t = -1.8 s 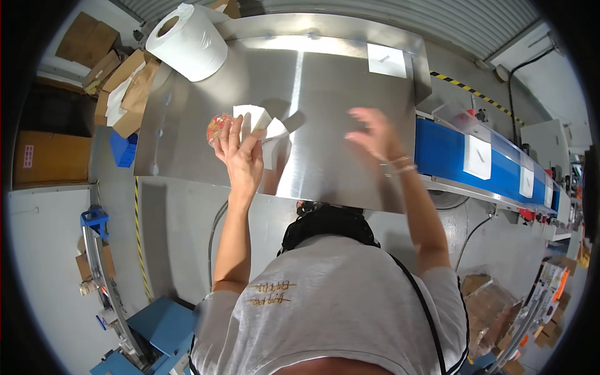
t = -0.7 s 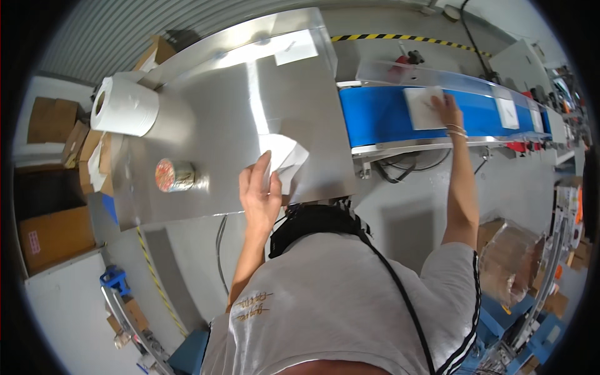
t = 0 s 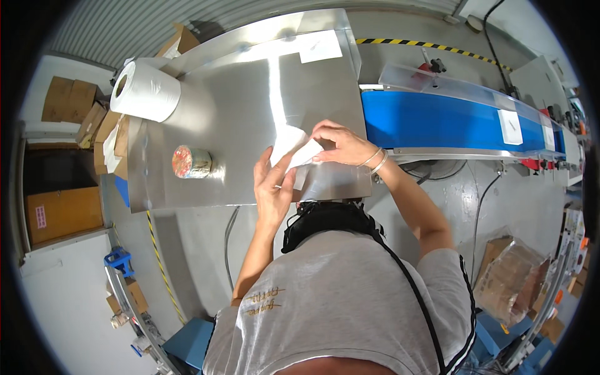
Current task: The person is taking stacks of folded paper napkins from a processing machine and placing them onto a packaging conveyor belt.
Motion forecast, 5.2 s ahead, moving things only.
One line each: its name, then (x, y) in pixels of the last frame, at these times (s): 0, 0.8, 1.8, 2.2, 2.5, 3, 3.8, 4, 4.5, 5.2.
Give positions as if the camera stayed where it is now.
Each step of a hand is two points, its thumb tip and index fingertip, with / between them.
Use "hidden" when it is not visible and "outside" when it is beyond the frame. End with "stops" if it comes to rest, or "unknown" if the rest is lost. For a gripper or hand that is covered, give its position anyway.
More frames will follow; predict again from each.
small stack of folded white napkins: (306, 152) (556, 175) (556, 175) (556, 175) (556, 175) hidden hidden hidden hidden hidden
small stack of folded white napkins: (287, 142) (388, 140) (541, 183) (541, 183) (541, 183) (541, 183) hidden hidden hidden hidden
left hand: (292, 171)/(287, 152) (326, 154)/(329, 141) (341, 158)/(343, 153) (347, 158)/(349, 155) (360, 163)/(362, 159) (354, 193)/(359, 188) (380, 359)/(384, 358) (386, 358)/(388, 356) (390, 356)/(391, 353) (382, 365)/(384, 362)
right hand: (319, 160)/(313, 140) (428, 120)/(432, 97) (472, 159)/(473, 159) (347, 217)/(348, 218) (324, 230)/(326, 227) (320, 271)/(322, 269) (284, 321)/(285, 319) (293, 329)/(293, 328) outside outside

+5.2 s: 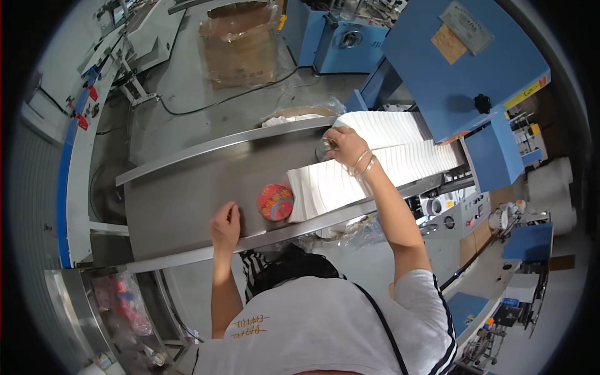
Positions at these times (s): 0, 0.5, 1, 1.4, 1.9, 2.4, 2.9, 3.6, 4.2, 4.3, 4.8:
jar with gold foil top: (330, 146) (324, 128) (326, 135) (331, 141) stops
red can with patterned lid: (276, 202) (276, 202) (276, 202) (270, 199) (265, 198) (228, 162) stops
left hand: (232, 207)/(231, 205) (232, 206)/(232, 206) (238, 204)/(237, 203) (256, 207)/(252, 184) (274, 210)/(256, 175) (282, 222)/(282, 199) (302, 215)/(284, 188) (291, 215)/(273, 191) stops
right hand: (330, 152)/(329, 139) (311, 138)/(318, 125) (317, 145)/(320, 129) (275, 223)/(274, 211) (291, 217)/(288, 206) (291, 223)/(285, 210) (317, 235)/(319, 226) (399, 196)/(406, 187) (419, 184)/(424, 174) stops

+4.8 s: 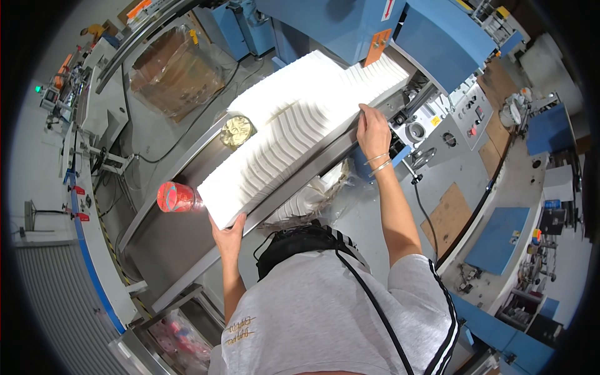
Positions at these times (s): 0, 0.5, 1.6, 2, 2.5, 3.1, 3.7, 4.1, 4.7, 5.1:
red can with patterned lid: (176, 197) (176, 197) (176, 197) (176, 197) (176, 197) (176, 197) (164, 193) (277, 120) (325, 116) (325, 116)
long row of folded white napkins: (280, 152) (276, 152) (273, 153) (266, 156) (204, 211) (176, 227) (181, 222) (189, 213) (182, 221) (173, 241)
left hand: (242, 214)/(218, 202) (243, 214)/(218, 203) (238, 216)/(217, 201) (227, 191)/(223, 193) (187, 243)/(188, 237) (172, 254)/(172, 247) (173, 253)/(164, 244) (171, 256)/(162, 248) (171, 255)/(164, 246) (162, 258)/(161, 250)
right hand: (364, 116)/(362, 106) (359, 121)/(359, 110) (337, 114)/(351, 112) (331, 119)/(339, 113) (270, 184)/(278, 158) (243, 180)/(243, 151) (169, 206)/(166, 176) (263, 137)/(275, 99) (247, 139)/(260, 141) (221, 179)/(236, 168)

